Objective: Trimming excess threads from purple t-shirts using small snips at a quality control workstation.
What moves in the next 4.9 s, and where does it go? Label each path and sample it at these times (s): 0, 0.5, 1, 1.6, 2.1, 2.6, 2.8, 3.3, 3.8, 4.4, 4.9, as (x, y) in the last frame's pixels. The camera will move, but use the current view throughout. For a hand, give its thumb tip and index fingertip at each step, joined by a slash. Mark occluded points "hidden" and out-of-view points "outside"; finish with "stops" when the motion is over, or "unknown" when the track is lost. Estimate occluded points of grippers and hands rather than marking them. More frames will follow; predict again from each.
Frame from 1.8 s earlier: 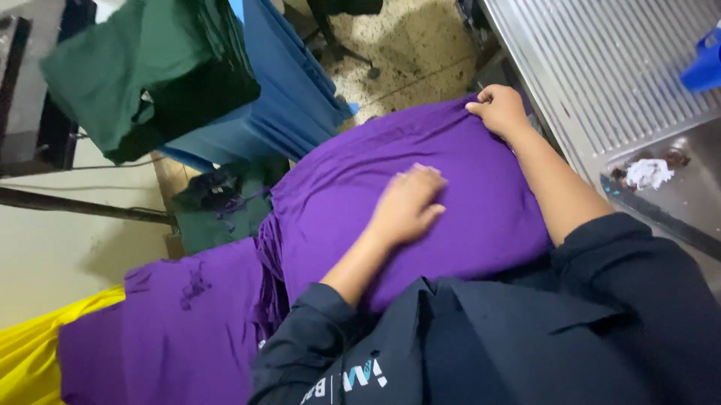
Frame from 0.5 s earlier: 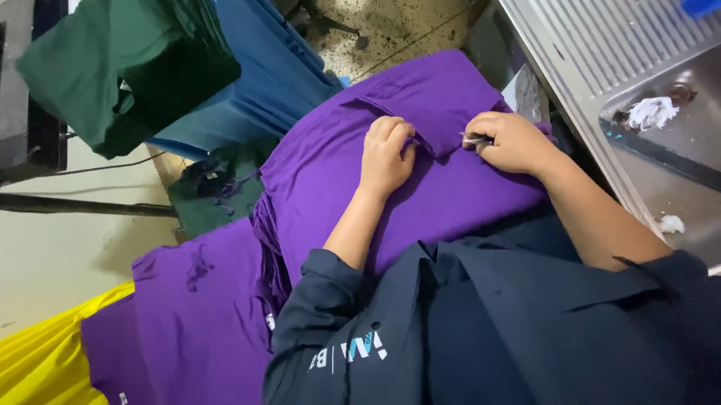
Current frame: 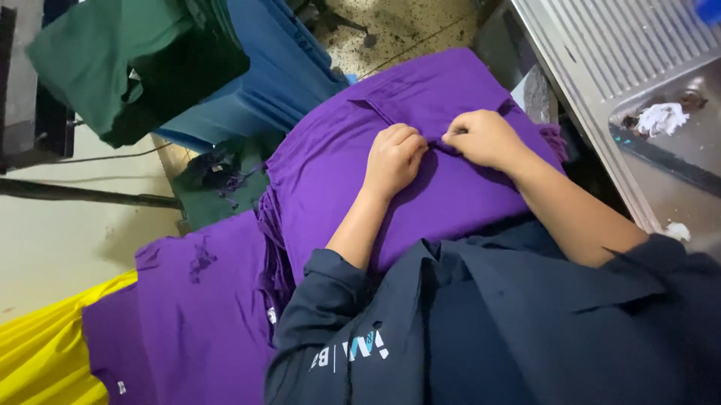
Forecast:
small thread snips: (458, 133) (472, 119) (461, 140) (520, 94) (475, 139) (468, 138) (476, 132) (478, 133) (458, 151) (476, 138) (460, 145)
left hand: (424, 145)/(422, 148) (430, 146)/(425, 152) (437, 158)/(425, 137) (445, 167)/(439, 126) (439, 155)/(441, 151) (426, 149)/(427, 150) (443, 163)/(433, 147) (442, 162)/(440, 141) (439, 160)/(432, 136) (439, 158)/(432, 139) (441, 162)/(438, 144)
right hand: (446, 137)/(449, 139) (451, 126)/(457, 130) (446, 151)/(446, 140) (498, 91)/(502, 101) (459, 154)/(456, 139) (453, 147)/(454, 147) (462, 138)/(463, 143) (464, 144)/(470, 154) (444, 156)/(447, 153) (448, 144)/(454, 146) (450, 146)/(449, 148)

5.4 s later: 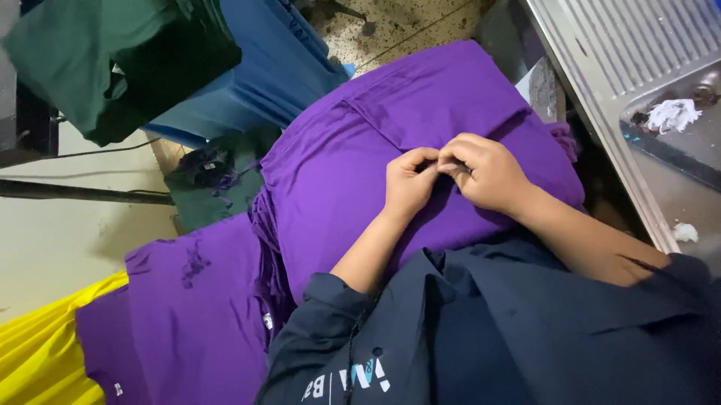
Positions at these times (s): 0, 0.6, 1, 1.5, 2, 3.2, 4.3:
small thread snips: (458, 164) (455, 155) (445, 156) (455, 156) (448, 152) (466, 145) (465, 144)
left hand: (445, 162)/(444, 155) (428, 165)/(421, 158) (436, 172)/(427, 167) (423, 154)/(415, 146) (409, 144)/(413, 142) (432, 154)/(423, 148) (414, 153)/(405, 150)
right hand: (442, 164)/(444, 165) (453, 171)/(456, 152) (444, 169)/(453, 155) (432, 169)/(450, 148) (425, 168)/(440, 147) (444, 138)/(441, 139) (442, 134)/(440, 138)

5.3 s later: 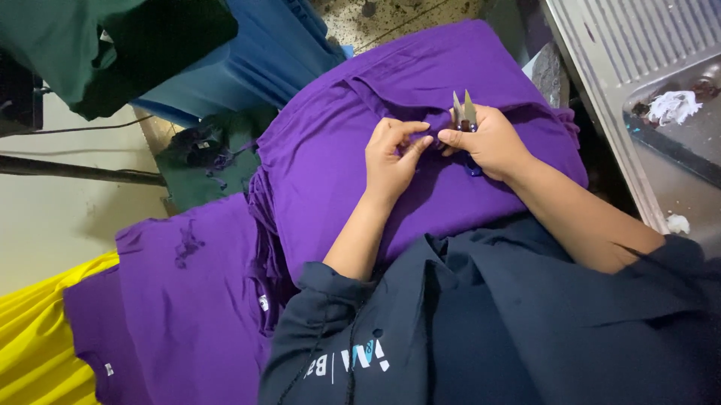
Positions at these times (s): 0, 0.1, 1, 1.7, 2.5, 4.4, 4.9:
small thread snips: (467, 127) (467, 128) (453, 146) (449, 151) (470, 123) hidden hidden
left hand: (430, 136)/(424, 125) (425, 133)/(423, 127) (425, 139)/(427, 140) (428, 141)/(427, 144) (382, 121)/(384, 123) (275, 157)/(275, 138) (234, 212)/(250, 196)
right hand: (438, 134)/(444, 126) (437, 134)/(443, 126) (451, 155)/(461, 143) (448, 157)/(456, 151) (447, 140)/(448, 120) unknown

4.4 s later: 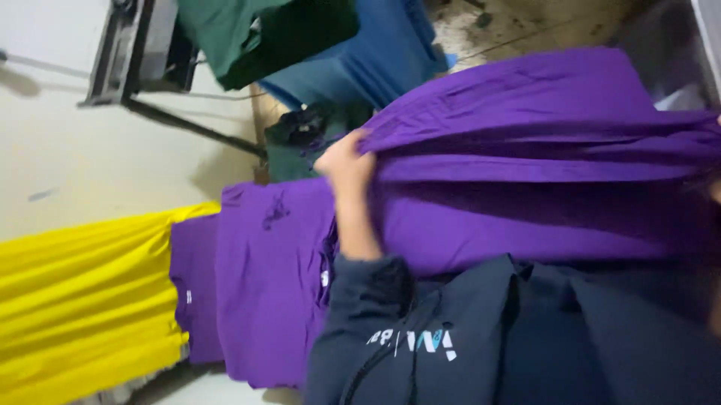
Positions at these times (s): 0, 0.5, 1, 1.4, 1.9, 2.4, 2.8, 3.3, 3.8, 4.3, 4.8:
purple t-shirt: (524, 158) (513, 170) (499, 177) (517, 166) (506, 168) (514, 165) (511, 166) (513, 169) (509, 166) stops
small thread snips: hidden hidden (634, 119) (459, 188) (458, 189) (450, 194) (447, 193) (449, 193) (447, 188) (454, 184) (451, 183)
left hand: (366, 152)/(371, 135) (320, 193)/(336, 182) (363, 188)/(361, 183) (393, 193)/(391, 180) (340, 190)/(344, 178) (406, 187)/(411, 183) (421, 189)/(426, 184) (425, 191)/(429, 187) (429, 192)/(433, 187) (441, 200)/(440, 191) (443, 206)/(438, 189)

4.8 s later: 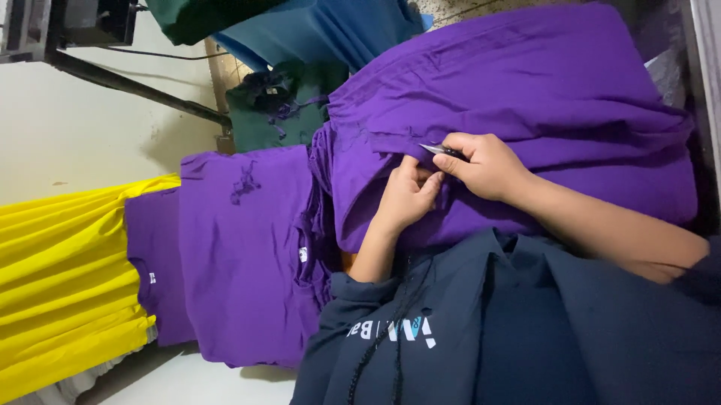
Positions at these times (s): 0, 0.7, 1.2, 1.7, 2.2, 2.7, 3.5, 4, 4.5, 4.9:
small thread snips: (447, 152) (443, 152) (447, 149) (451, 147) (453, 148) (452, 148) (465, 137) (474, 142) (455, 152) (449, 148)
left hand: (436, 177)/(431, 158) (410, 143)/(425, 174) (418, 149)/(434, 170) (421, 150)/(433, 172) (431, 150)/(439, 173) (434, 149)/(442, 171) (436, 153)/(439, 174) (431, 158)/(405, 146) (426, 165)/(418, 160) (427, 172)/(421, 168)
right hand: (437, 156)/(444, 164) (437, 155)/(442, 165) (437, 155)/(443, 153) (441, 153)/(450, 151) (441, 154)/(451, 153) (441, 153)/(450, 154) (444, 141)/(445, 136) (445, 148)/(450, 151) (444, 167)/(441, 142) (448, 159)/(451, 138)

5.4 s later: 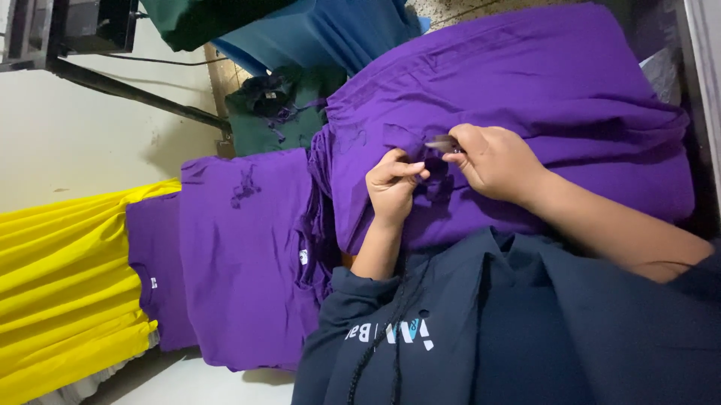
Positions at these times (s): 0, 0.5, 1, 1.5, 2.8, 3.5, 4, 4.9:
purple t-shirt: (504, 129) (503, 129) (502, 131) (504, 134) (512, 132) (560, 128) (555, 127) (553, 126)
small thread snips: (448, 144) (446, 154) (460, 163) (669, 71) outside outside outside outside
left hand: (425, 173)/(421, 166) (433, 176)/(427, 173) (316, 161)/(292, 161) (383, 171)/(389, 167) (652, 124)/(622, 140) (701, 181)/outside (693, 189)/(700, 176) (686, 196)/(704, 178)
right hand: (448, 159)/(451, 138) (447, 163)/(451, 149) (438, 170)/(439, 162) (612, 100)/(636, 60) (699, 141)/(706, 139) outside outside outside

